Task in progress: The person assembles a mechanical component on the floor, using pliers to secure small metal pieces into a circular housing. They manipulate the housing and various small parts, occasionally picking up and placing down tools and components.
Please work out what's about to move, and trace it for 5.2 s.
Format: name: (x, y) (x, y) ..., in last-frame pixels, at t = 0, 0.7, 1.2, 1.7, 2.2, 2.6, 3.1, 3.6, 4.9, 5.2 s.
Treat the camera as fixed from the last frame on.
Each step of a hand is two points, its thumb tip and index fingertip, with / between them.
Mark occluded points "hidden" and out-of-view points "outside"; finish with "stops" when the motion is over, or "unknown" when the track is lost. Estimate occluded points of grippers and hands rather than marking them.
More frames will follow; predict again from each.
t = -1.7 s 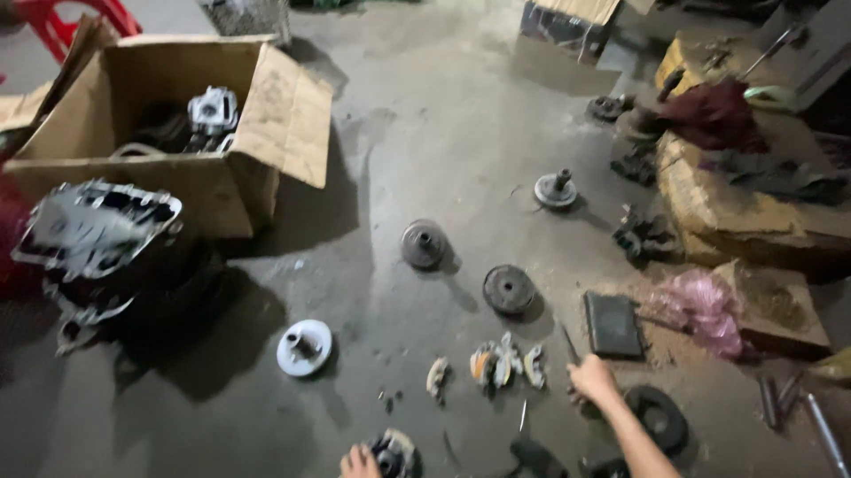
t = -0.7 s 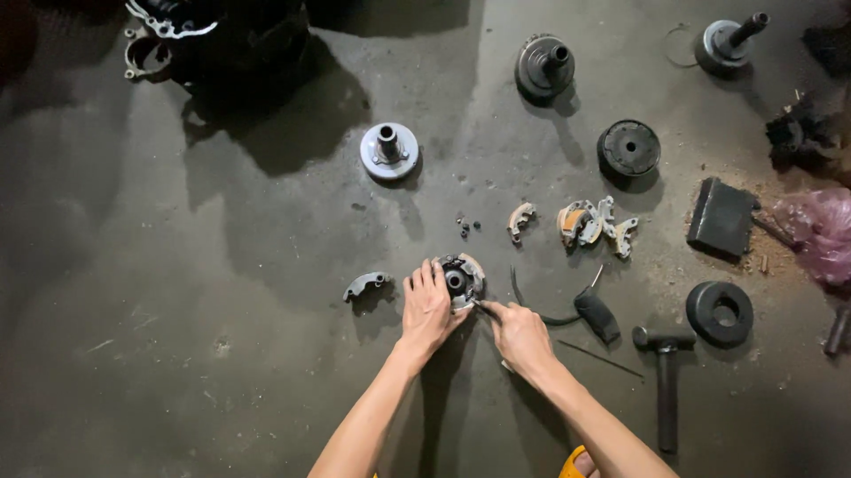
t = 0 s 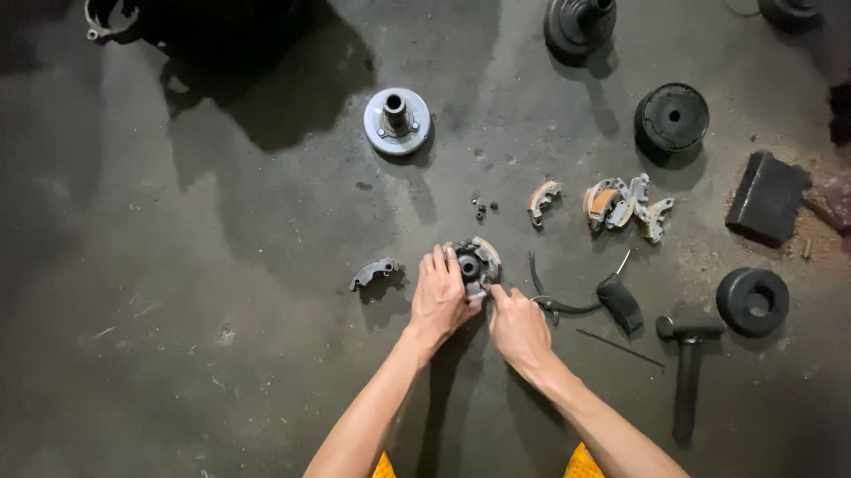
dark pointed steel chisel: (492, 291) (522, 313) (499, 290) hidden hidden hidden (513, 309) hidden (501, 295) (501, 296)
left hand: (472, 297)/(450, 248) (449, 294)/(451, 247) (479, 312)/(464, 250) (483, 311)/(455, 252) (486, 309)/(458, 251) (487, 295)/(462, 250) (476, 310)/(459, 252) stops
right hand: (499, 302)/(491, 294) (522, 326)/(519, 309) (508, 306)/(503, 298) (513, 298)/(506, 297) (514, 301)/(505, 295) (508, 307)/(504, 301) (514, 317)/(511, 306) (500, 307)/(494, 299) stops

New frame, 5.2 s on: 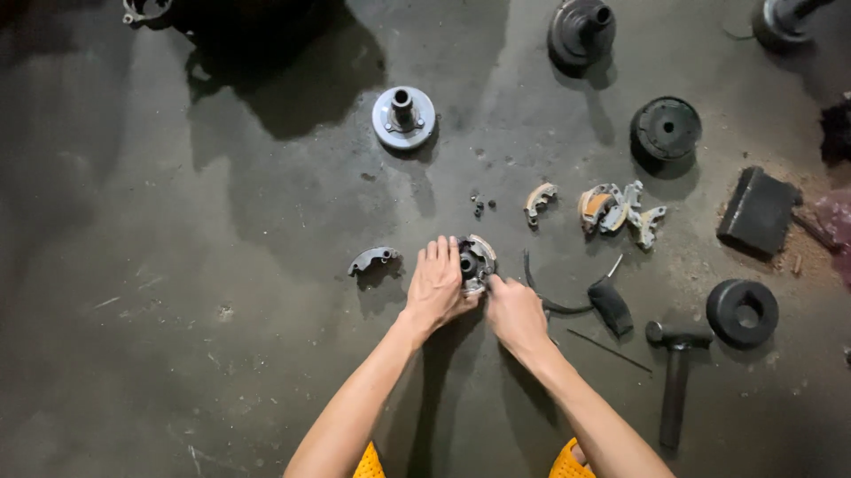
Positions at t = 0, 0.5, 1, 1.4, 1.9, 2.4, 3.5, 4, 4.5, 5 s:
dark pointed steel chisel: (497, 294) (496, 293) (570, 277) (589, 290) (589, 290) (589, 290) (589, 290) (589, 290) (544, 268) (560, 282)
right hand: (492, 294)/(492, 291) (493, 294)/(488, 289) (545, 276)/(541, 266) (473, 265)/(492, 251) (499, 273)/(516, 266) (595, 355)/(594, 348) (581, 348)/(586, 344) (571, 283)/(575, 278) (553, 281)/(551, 265) (457, 259)/(456, 251)

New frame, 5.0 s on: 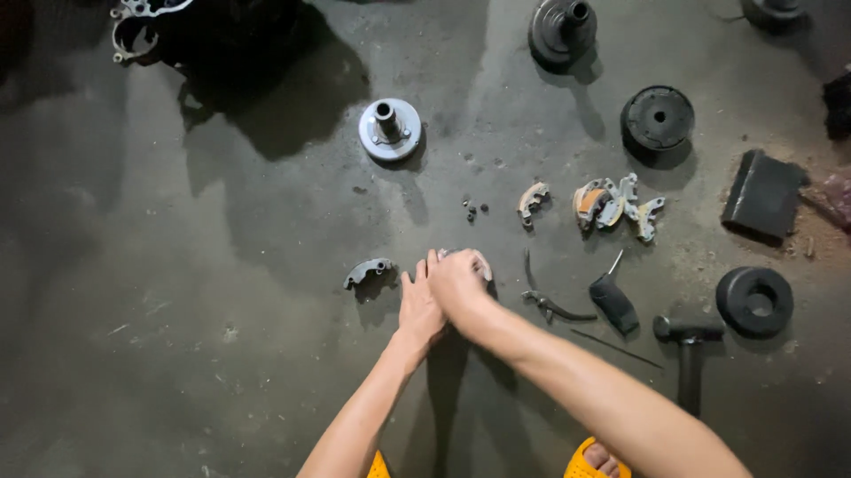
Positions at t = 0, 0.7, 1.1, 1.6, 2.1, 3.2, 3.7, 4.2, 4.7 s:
dark pointed steel chisel: (547, 278) (573, 295) (568, 284) stops
small dark-handled screwdriver: hidden hidden (525, 258) (523, 255) hidden (590, 329) (528, 297) (503, 291) (504, 287)
left hand: (450, 296)/(440, 257) (458, 304)/(435, 257) (451, 288)/(444, 257) (449, 286)/(446, 257) (448, 287)/(447, 258) (452, 304)/(442, 253) (459, 306)/(455, 256) (472, 306)/(479, 275) (465, 306)/(479, 274)
right hand: (444, 265)/(445, 257) (499, 270)/(504, 252) (490, 266)/(514, 258) (483, 285)/(487, 277) (487, 279)/(498, 279) (603, 335)/(606, 332) (535, 307)/(538, 302) (507, 294)/(509, 294) (507, 294)/(508, 294)

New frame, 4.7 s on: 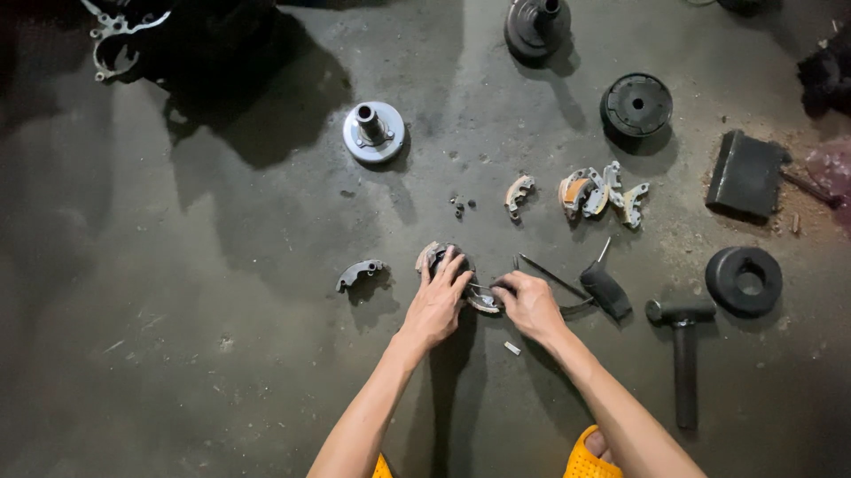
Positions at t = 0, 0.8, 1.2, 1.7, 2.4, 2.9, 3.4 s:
small dark-handled screwdriver: (495, 285) (483, 284) (479, 282) (480, 281) (503, 270) (489, 272) (475, 274)
left hand: (457, 306)/(468, 274) (459, 305)/(468, 274) (453, 303)/(468, 275) (451, 303)/(425, 250) (427, 298)/(443, 252) (442, 293)/(430, 249) (444, 289)/(451, 274)
right hand: (498, 292)/(500, 292) (486, 287)/(485, 286) (483, 287)/(488, 288) (480, 287)/(486, 288) (500, 271)/(497, 269) (491, 277)/(496, 279) (482, 273)/(483, 278)

